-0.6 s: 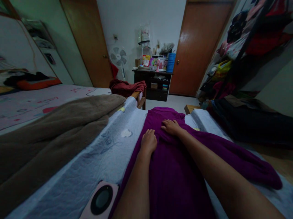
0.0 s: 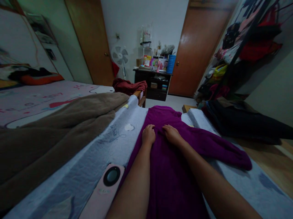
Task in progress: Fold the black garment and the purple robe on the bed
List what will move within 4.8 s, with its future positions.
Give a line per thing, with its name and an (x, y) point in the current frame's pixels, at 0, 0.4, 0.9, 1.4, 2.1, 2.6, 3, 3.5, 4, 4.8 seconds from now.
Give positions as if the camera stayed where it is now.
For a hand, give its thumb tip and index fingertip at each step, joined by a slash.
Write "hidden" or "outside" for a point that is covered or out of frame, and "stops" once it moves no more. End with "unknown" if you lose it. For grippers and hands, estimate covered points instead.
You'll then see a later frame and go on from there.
purple robe: (167, 155) (167, 158) (163, 162) stops
left hand: (152, 130)/(155, 126) (151, 129)/(154, 125) (147, 143)/(152, 137) (150, 145)/(151, 136) (150, 147)/(152, 137) (150, 147)/(152, 137) (151, 147)/(152, 137) (150, 147)/(152, 137) (151, 137)/(155, 129) (153, 137)/(158, 129)
right hand: (165, 132)/(161, 127) (160, 157)/(152, 148) (153, 145)/(156, 141) (156, 140)/(154, 139) (156, 137)/(156, 138) (157, 135)/(157, 136) (157, 134)/(156, 135) (157, 136)/(157, 137) (156, 132)/(156, 134) unknown

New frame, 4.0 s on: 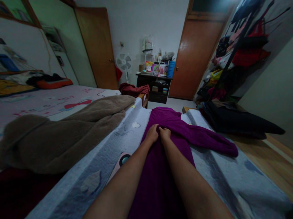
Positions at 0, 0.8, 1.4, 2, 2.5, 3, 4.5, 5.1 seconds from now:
left hand: (155, 132)/(159, 126) (157, 132)/(161, 126) (159, 132)/(161, 127) (159, 134)/(163, 129) (159, 134)/(163, 129) (159, 134)/(163, 130) (159, 135)/(164, 130) (160, 133)/(160, 126)

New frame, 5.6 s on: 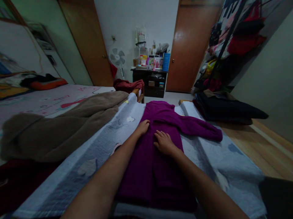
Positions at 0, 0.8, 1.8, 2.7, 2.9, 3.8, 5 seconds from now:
left hand: (148, 124)/(151, 123) (149, 141)/(150, 133) stops
right hand: (155, 143)/(154, 134) (155, 159)/(153, 150) stops

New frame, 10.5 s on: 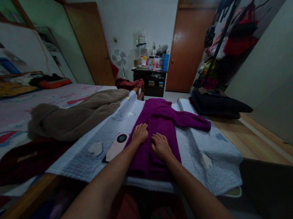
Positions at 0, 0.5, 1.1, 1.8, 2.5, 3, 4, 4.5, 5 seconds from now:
left hand: (146, 131)/(148, 125) (146, 131)/(148, 125) (146, 131)/(148, 125) (151, 117)/(151, 112) (155, 111)/(155, 109) (156, 115)/(156, 112) (162, 110)/(161, 107) (156, 106)/(159, 110) (151, 124)/(152, 120)
right hand: (152, 143)/(150, 137) (152, 144)/(150, 138) (155, 147)/(153, 139) (188, 118)/(188, 116) (193, 119)/(194, 119) (197, 122)/(197, 121) (197, 114)/(197, 115) (168, 120)/(167, 118) (148, 143)/(147, 139)

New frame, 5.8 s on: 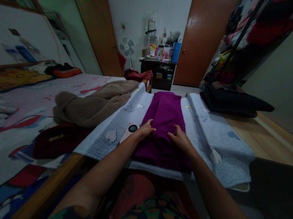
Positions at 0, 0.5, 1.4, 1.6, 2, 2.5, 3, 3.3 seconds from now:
left hand: (157, 131)/(155, 120) (152, 137)/(154, 129) (155, 138)/(156, 138) (157, 119)/(160, 119) (160, 104)/(159, 101) (162, 98)/(162, 95) stops
right hand: (168, 133)/(172, 127) (162, 136)/(166, 128) (180, 119)/(177, 117) (179, 115)/(176, 112) (174, 110)/(170, 110) (171, 113)/(171, 107) (172, 111)/(171, 107) (172, 112)/(171, 111)

